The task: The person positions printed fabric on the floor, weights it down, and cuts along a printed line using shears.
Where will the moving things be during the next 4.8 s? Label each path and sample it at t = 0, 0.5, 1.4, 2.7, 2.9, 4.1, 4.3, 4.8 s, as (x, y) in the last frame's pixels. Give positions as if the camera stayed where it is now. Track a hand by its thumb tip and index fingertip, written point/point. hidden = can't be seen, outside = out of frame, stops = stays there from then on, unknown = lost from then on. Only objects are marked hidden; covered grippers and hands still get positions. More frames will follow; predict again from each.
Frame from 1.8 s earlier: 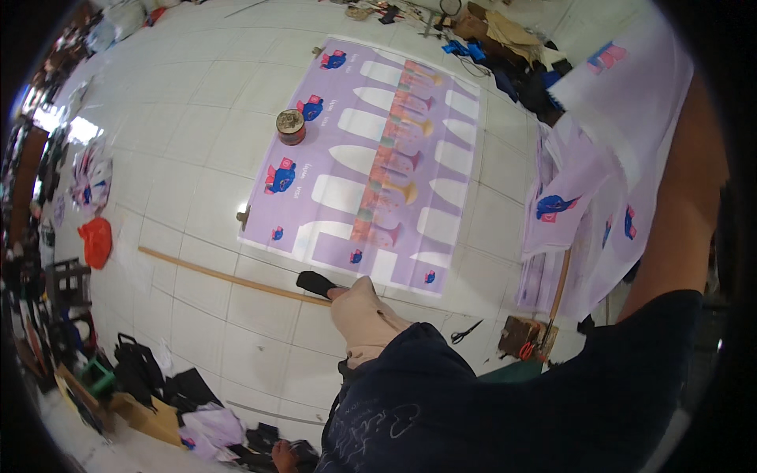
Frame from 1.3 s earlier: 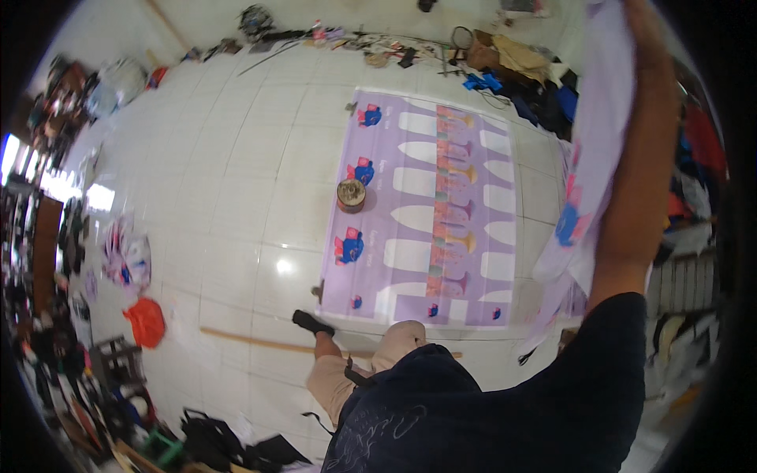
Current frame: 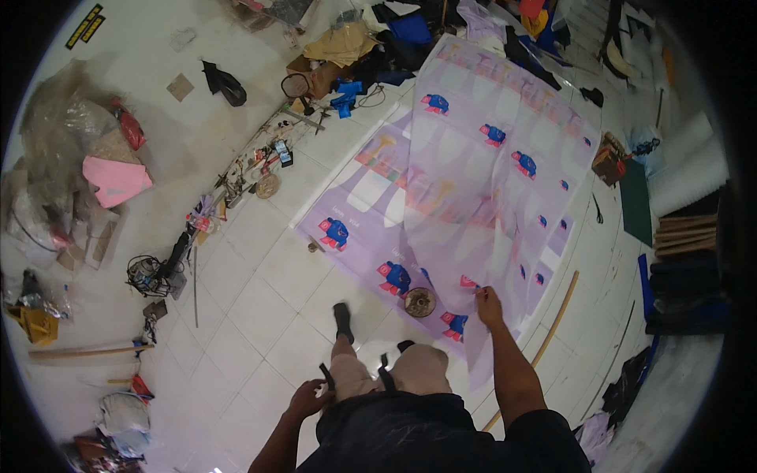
long lilac printed fabric sheet: (491, 177) (463, 173) (436, 226) (464, 260) (461, 253) (471, 267) (471, 267) (461, 237)
left hand: (334, 394)/(325, 383) (307, 385)/(310, 378) (392, 221)/(398, 217) (354, 235)/(355, 233) (349, 243)/(348, 234) (346, 211)/(345, 203) (358, 243)/(357, 237) (337, 233)/(339, 236)
right hand: (478, 289)/(478, 293) (478, 266)/(478, 267) (474, 310)/(480, 305) (495, 348)/(498, 345) (489, 344)/(492, 342) (539, 342)/(543, 342) (509, 363)/(512, 363) (492, 365)/(497, 364)

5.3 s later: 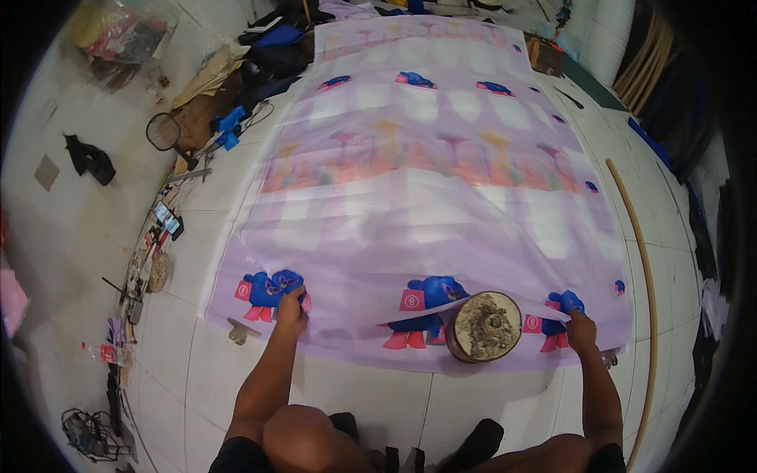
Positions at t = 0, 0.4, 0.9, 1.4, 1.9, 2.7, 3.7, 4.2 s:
long lilac printed fabric sheet: (420, 171) (393, 176) (411, 168) (420, 178) (438, 211) (473, 226) (511, 215) (513, 224)
cement-filled can weight: (484, 328) (484, 328) (484, 328) (484, 328) (479, 325) (454, 421) (462, 417) (462, 417)
left hand: (300, 283)/(303, 288) (308, 293)/(329, 294) (240, 268)/(239, 271) (260, 301)/(282, 298) (318, 311)/(324, 324) (292, 310)/(295, 317) (280, 319)/(269, 319) (280, 318)/(271, 315)
right hand: (567, 323)/(568, 318) (573, 332)/(574, 329) (574, 332)/(576, 330) (557, 337)/(567, 319) (478, 327)/(492, 307) (449, 444)/(460, 422) (574, 345)/(587, 333) (572, 352)/(586, 341)

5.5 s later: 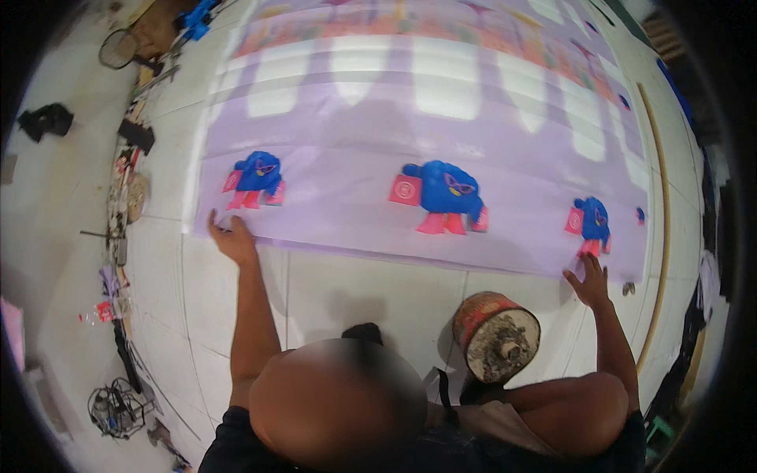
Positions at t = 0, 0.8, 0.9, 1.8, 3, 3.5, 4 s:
long lilac printed fabric sheet: (420, 95) (423, 87) (442, 87) (619, 146) (582, 127) (566, 113) (566, 113)
left hand: (235, 219)/(214, 213) (242, 218)/(223, 212) (208, 217)/(192, 210) (588, 268)/(600, 246) (593, 276)/(605, 260) (594, 270)/(599, 262) (594, 270)/(599, 263)
right hand: (566, 275)/(583, 254) (590, 281)/(609, 253) (592, 271)/(608, 248) (631, 278)/(620, 287) (631, 264)/(634, 272) (627, 281)/(617, 292) (632, 278)/(616, 284)

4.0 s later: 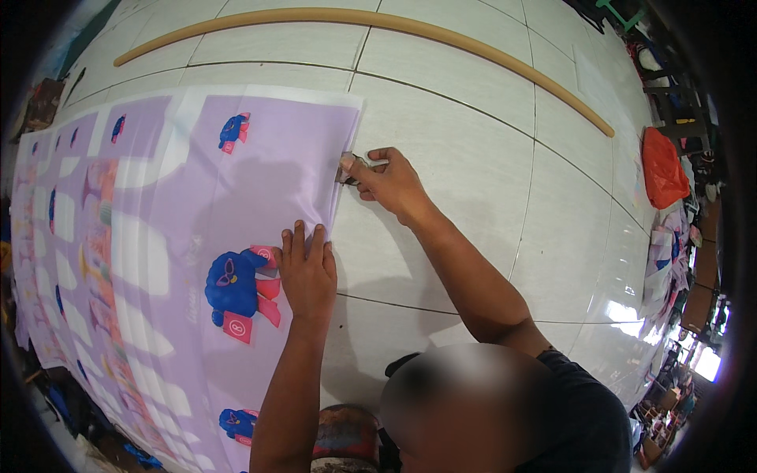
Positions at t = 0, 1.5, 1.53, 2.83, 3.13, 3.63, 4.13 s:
metal bulldog clip: (347, 169) (343, 188) (343, 179) (356, 157) stops
left hand: (325, 247)/(318, 228) (326, 245)/(317, 227) (327, 245)/(317, 227) (200, 381)/(193, 373) (237, 467)/(224, 460) (291, 459)/(273, 464) (290, 458)/(273, 462)
right hand: (347, 156)/(362, 174) (361, 182)/(374, 193) (361, 174)/(373, 186) (349, 197)/(355, 191) (335, 322)/(327, 315) (323, 320)/(298, 309) (321, 317)/(298, 301)

